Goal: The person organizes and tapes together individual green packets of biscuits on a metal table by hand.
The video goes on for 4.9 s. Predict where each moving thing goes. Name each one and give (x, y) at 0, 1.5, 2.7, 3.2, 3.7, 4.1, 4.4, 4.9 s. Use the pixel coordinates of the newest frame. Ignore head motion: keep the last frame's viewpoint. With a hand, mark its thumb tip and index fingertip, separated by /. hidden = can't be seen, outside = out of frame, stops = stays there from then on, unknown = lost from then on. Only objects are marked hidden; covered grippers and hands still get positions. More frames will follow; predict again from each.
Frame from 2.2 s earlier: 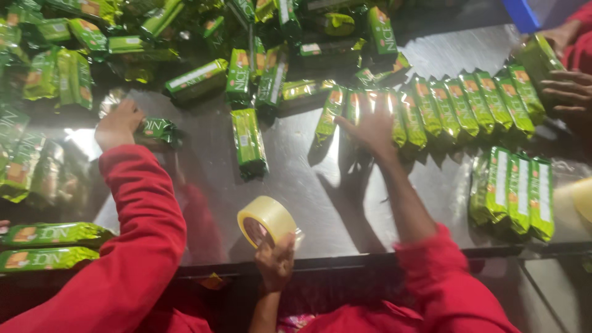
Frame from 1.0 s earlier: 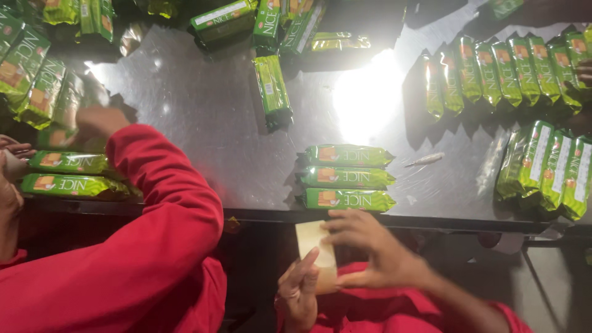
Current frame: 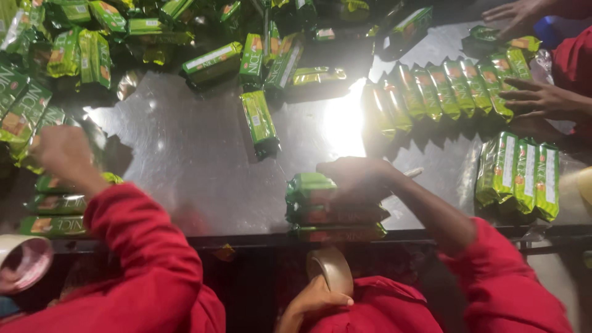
roll of clear tape: (330, 273) (322, 273) (315, 277) (298, 272) (274, 241) (274, 256) (299, 257) (302, 263)
bundle of green biscuit packets: (335, 203) (322, 196) (316, 189) (355, 164) (487, 163) stops
bundle of green biscuit packets: hidden (326, 109) (326, 109) (326, 109) (326, 109) (326, 109) (284, 128) (299, 115)
left hand: (333, 274)/(341, 266) (322, 260)/(307, 250) (317, 266)/(319, 270) (296, 279)/(304, 283) (278, 253)/(282, 250) (283, 268)/(285, 264) (306, 266)/(308, 264) (310, 272)/(310, 272)
right hand: (329, 208)/(325, 185) (384, 174)/(378, 164) (315, 229)/(307, 189) (345, 206)/(352, 156) (438, 127)/(457, 114) (316, 119)/(333, 88) (291, 130)/(321, 115) (277, 130)/(304, 94)

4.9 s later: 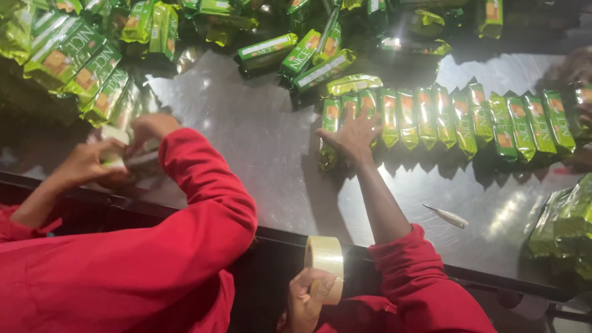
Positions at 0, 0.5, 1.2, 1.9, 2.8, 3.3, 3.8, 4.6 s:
roll of clear tape: (325, 268) (311, 269) (339, 272) (353, 279) (359, 142) (354, 244) (348, 274) (352, 281)
bundle of green biscuit packets: (350, 122) (352, 210) (360, 206) (351, 212) (368, 192) (359, 196) (372, 203) (372, 203)
small white cutter: (448, 216) (448, 216) (448, 216) (448, 216) (448, 216) (446, 208) (444, 201) hidden
left hand: (332, 279)/(332, 278) (316, 284)/(319, 282) (342, 282)/(347, 269) (367, 290)/(332, 259) (359, 121)/(374, 134) (353, 244)/(356, 240) (351, 266)/(340, 261) (350, 260)/(356, 259)
right hand: (319, 132)/(353, 102) (370, 243)/(336, 191) (352, 289)/(351, 263) (343, 173)/(358, 177) (359, 222)/(345, 191) (371, 176)/(370, 163) (386, 184)/(385, 168) (376, 260)/(367, 246)

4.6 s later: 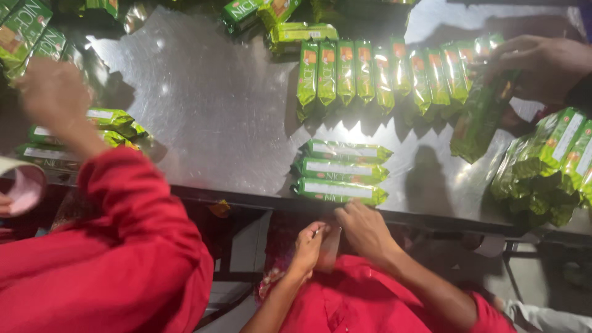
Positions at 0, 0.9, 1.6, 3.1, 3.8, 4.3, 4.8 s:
roll of clear tape: (327, 246) (297, 250) (295, 245) (304, 253) (300, 260) (299, 244) (308, 246)
bundle of green biscuit packets: (342, 172) (330, 162) (354, 137) outside stops
green biscuit packet: (481, 116) (481, 116) (481, 116) (472, 167) hidden hidden hidden
left hand: (325, 227)/(330, 225) (298, 242)/(304, 241) (296, 237)/(303, 235) (307, 253)/(313, 254) (305, 266)/(309, 261) (301, 253)/(305, 248) (309, 251)/(314, 246)
right hand: (348, 224)/(338, 212) (333, 202)/(317, 148) (354, 183)/(380, 118) (457, 170)/(487, 140) (241, 109)/(241, 86) (423, 194)/(413, 178) (360, 93)/(387, 60)

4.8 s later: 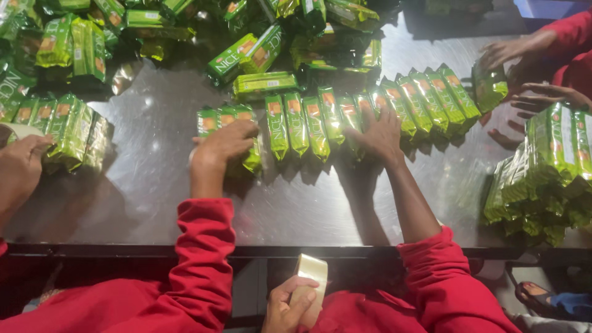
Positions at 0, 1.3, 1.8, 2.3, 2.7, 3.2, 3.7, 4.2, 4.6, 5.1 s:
roll of clear tape: (311, 289) (331, 299) (349, 295) (346, 284) (319, 235) (329, 155) (341, 284) (338, 279) (339, 281) (335, 277)
bundle of green biscuit packets: (368, 120) (347, 210) (337, 216) (347, 213) (376, 293) (335, 204) (339, 208) (345, 199) stops
small white cutter: (413, 217) (413, 217) (413, 217) (413, 217) (413, 217) (413, 217) (413, 217) (390, 212) hidden hidden
left hand: (312, 294)/(316, 288) (330, 299)/(337, 290) (361, 309)/(327, 264) (360, 304)/(362, 291) (293, 221)/(323, 219) (328, 141)/(340, 148) (345, 272)/(345, 266) (341, 259)/(340, 252) (337, 254)/(341, 259) (333, 260)/(335, 263)
right hand: (344, 132)/(365, 100) (354, 244)/(349, 232) (359, 225)/(357, 219) (330, 201)/(335, 196) (406, 332)/(386, 290) (351, 204)/(348, 199) (358, 188)/(359, 190) (409, 223)/(399, 211) (380, 262)/(362, 242) (361, 259)/(346, 245)

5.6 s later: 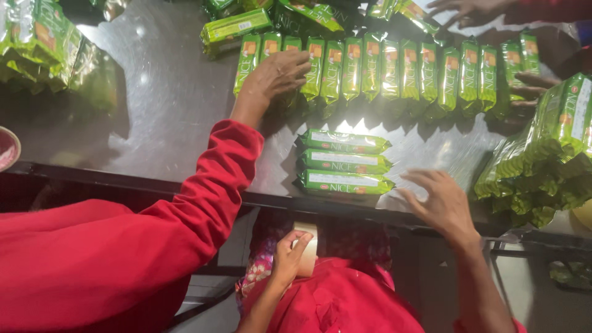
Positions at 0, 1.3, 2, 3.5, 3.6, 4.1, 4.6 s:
roll of clear tape: (304, 249) (294, 224) (274, 228) (302, 246) (303, 246) (305, 241) (326, 261)
bundle of green biscuit packets: (333, 70) (333, 70) (267, 111) (325, 160) (327, 162) (329, 157) (329, 157)
left hand: (308, 237)/(311, 239) (298, 236)/(303, 234) (277, 238)/(282, 236) (305, 253)/(309, 256) (307, 252)/(311, 253) (305, 244)/(312, 238) (338, 267)/(313, 227)
right hand: (406, 192)/(404, 173) (378, 147)/(385, 140) (264, 149)/(254, 88) (347, 174)/(351, 148) (360, 170)/(365, 159) (341, 224)/(343, 200) (393, 94)/(393, 98)

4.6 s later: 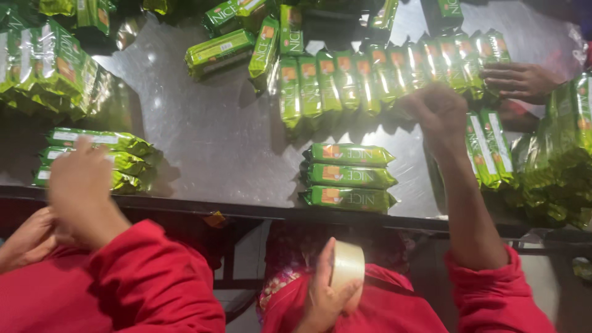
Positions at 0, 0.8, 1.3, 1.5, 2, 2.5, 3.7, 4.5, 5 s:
roll of clear tape: (346, 275) (348, 252) (359, 273) (353, 274) (351, 272) (357, 277) (382, 323) (380, 322) (392, 317)
left hand: (359, 281)/(331, 240) (363, 288)/(335, 234) (335, 290)/(343, 245) (313, 271)/(329, 241) (311, 279)/(329, 241) (314, 285)/(337, 255) (386, 328)/(373, 297) outside/(362, 303) (378, 323)/(381, 318)
right hand: (408, 102)/(408, 106) (436, 216)/(466, 189) (477, 217)/(487, 203) (488, 227)/(493, 211) (487, 219)/(530, 219) (539, 262)/(578, 236) (359, 289)/(347, 271) (351, 313)/(342, 292) (368, 306)/(351, 275)

